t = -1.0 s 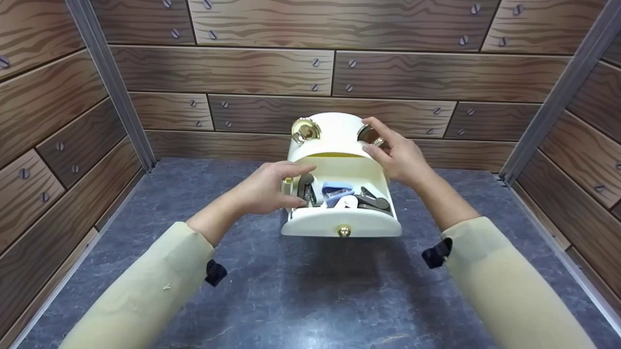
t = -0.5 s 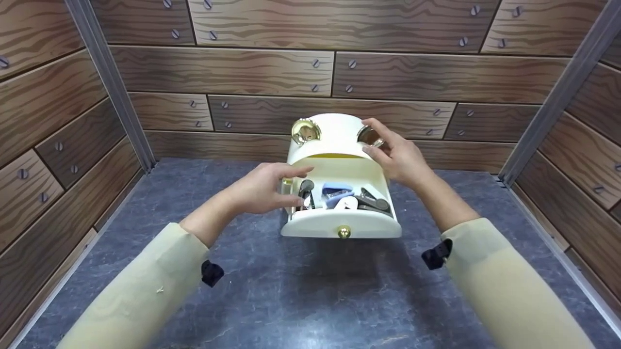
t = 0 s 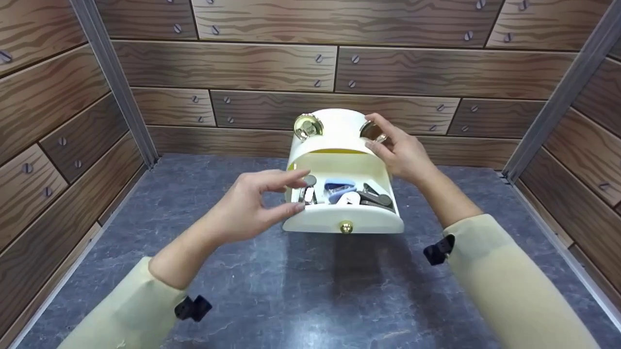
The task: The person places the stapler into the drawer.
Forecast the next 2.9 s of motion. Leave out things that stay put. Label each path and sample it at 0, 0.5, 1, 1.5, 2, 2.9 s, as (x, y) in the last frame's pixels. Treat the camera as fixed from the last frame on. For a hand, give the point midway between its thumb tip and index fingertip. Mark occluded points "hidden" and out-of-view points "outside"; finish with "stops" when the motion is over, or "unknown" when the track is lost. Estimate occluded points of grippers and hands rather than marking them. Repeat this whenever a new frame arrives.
cream drawer with gold knob: (343, 202) (343, 202) (344, 202) (344, 193) (340, 175) (340, 166)
left hand: (318, 193) (348, 242) (360, 236) (360, 218) (356, 192) (354, 175)

